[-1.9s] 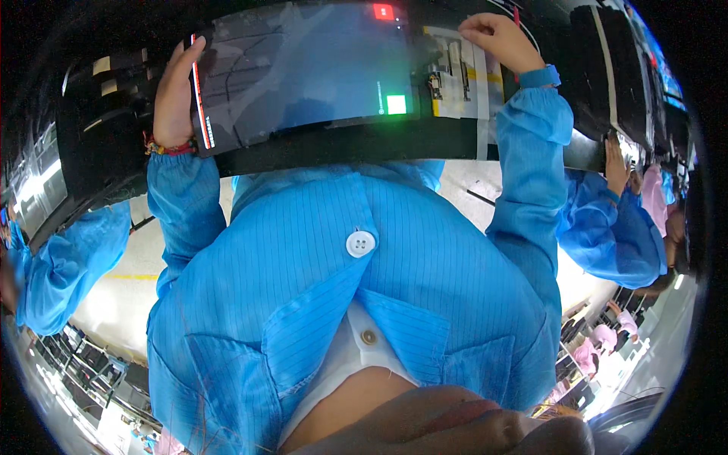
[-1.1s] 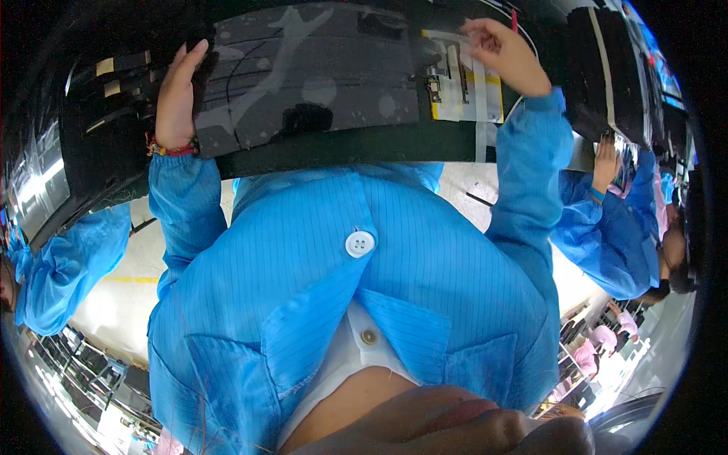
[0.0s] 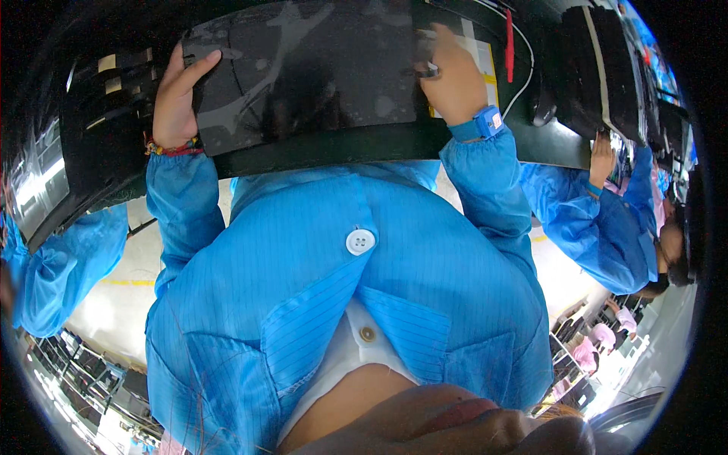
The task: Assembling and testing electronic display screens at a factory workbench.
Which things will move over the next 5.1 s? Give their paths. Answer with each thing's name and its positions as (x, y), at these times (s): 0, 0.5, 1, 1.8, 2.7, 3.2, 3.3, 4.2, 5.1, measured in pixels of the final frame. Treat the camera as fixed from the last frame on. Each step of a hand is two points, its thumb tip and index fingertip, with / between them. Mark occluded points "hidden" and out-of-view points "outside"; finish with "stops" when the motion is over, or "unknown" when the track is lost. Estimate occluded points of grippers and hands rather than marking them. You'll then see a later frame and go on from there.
flat display panel with ribbon cables: (301, 71) (319, 80) (325, 67) (329, 52) (323, 30) (318, 32) (325, 31) outside hidden
flat display panel with ribbon cables: (40, 182) (40, 182) (40, 182) (40, 182) (40, 182) (40, 182) (40, 182) (40, 182) (50, 171)
red pen: (510, 45) (510, 45) (510, 45) (558, 34) (475, 31) (490, 27) (538, 43) (507, 21) (507, 21)
left hand: (211, 55)/(210, 30) (215, 150)/(182, 112) (211, 130)/(231, 107) (313, 105)/(338, 68) (323, 70)/(351, 33) (323, 68)/(351, 33) (328, 72)/(355, 37) outside (11, 236)/(12, 214)
right hand: (420, 62)/(436, 29) (503, 81)/(490, 63) (421, 57)/outside (560, 29)/(525, 2) (407, 29)/(428, 39) (432, 15)/(448, 31) (483, 11)/(494, 20) outside (58, 175)/(95, 164)

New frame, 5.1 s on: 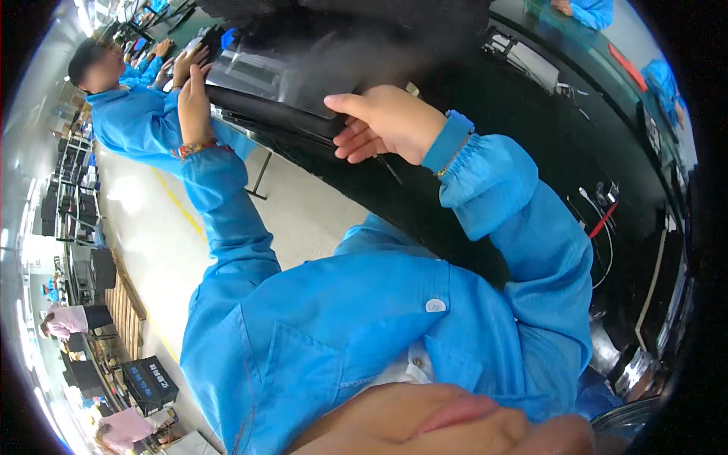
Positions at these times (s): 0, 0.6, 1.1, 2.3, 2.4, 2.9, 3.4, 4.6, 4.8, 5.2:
flat display panel with ribbon cables: (279, 82) (493, 186) (474, 197) (480, 190) (480, 190) (480, 190) (496, 199) (512, 201) stops
left hand: (191, 67)/(201, 57) (408, 183)/(410, 140) (421, 190)/(433, 177) (526, 232)/(538, 218) (538, 244)/(549, 230) (527, 240)/(542, 233) (532, 217)/(554, 186) (531, 242)/(534, 236) stops
right hand: (326, 100)/(336, 125) (544, 279)/(538, 253) (525, 248)/(529, 246) (554, 241)/(545, 232) (551, 238)/(541, 234) (551, 244)/(544, 248) (554, 251)/(548, 243) (547, 239)/(547, 232) (559, 252)/(562, 239) (556, 251)/(561, 244)

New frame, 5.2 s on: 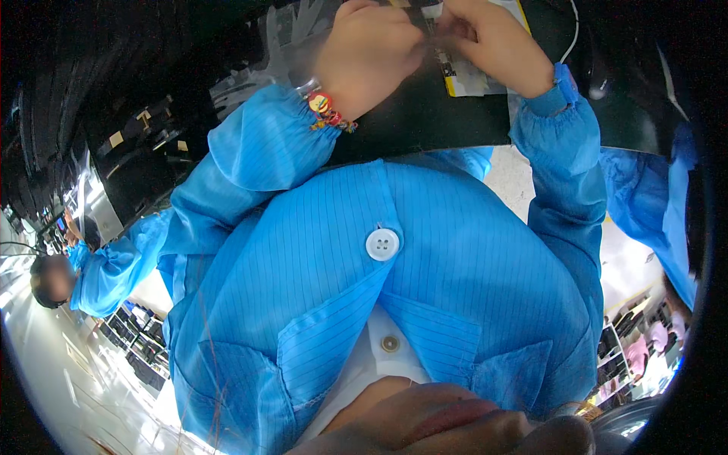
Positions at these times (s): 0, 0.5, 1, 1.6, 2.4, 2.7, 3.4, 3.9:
left hand: (421, 53)/(418, 40) (315, 6)/outside (425, 39)/(415, 24) (406, 34)/(401, 25) (410, 35)/(407, 20) (412, 38)/(408, 21) (412, 38)/(408, 24) (418, 38)/(417, 23)
right hand: (457, 46)/(456, 29) (427, 12)/(424, 7) (441, 18)/(439, 6) (442, 1)/outside (445, 2)/(441, 1) (447, 3)/(444, 1) (447, 5)/(445, 2) (449, 23)/(443, 8)

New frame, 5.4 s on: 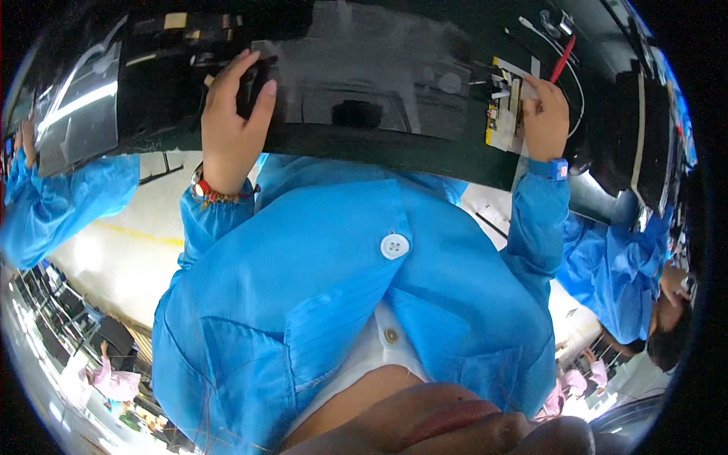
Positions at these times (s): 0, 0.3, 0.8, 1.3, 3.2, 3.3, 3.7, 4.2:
left hand: (265, 86)/(254, 55) (278, 82)/(263, 49) outside (255, 10)/(286, 18) (225, 5)/(259, 14) (225, 5)/(259, 15) (224, 1)/(254, 14) (230, 0)/(258, 11)
right hand: (532, 99)/(528, 77) (453, 116)/(479, 79) (396, 121)/(430, 70) (407, 129)/(430, 79) (527, 73)/(525, 71) (527, 73)/(525, 71) (494, 103)/(500, 65) (498, 94)/(515, 60)

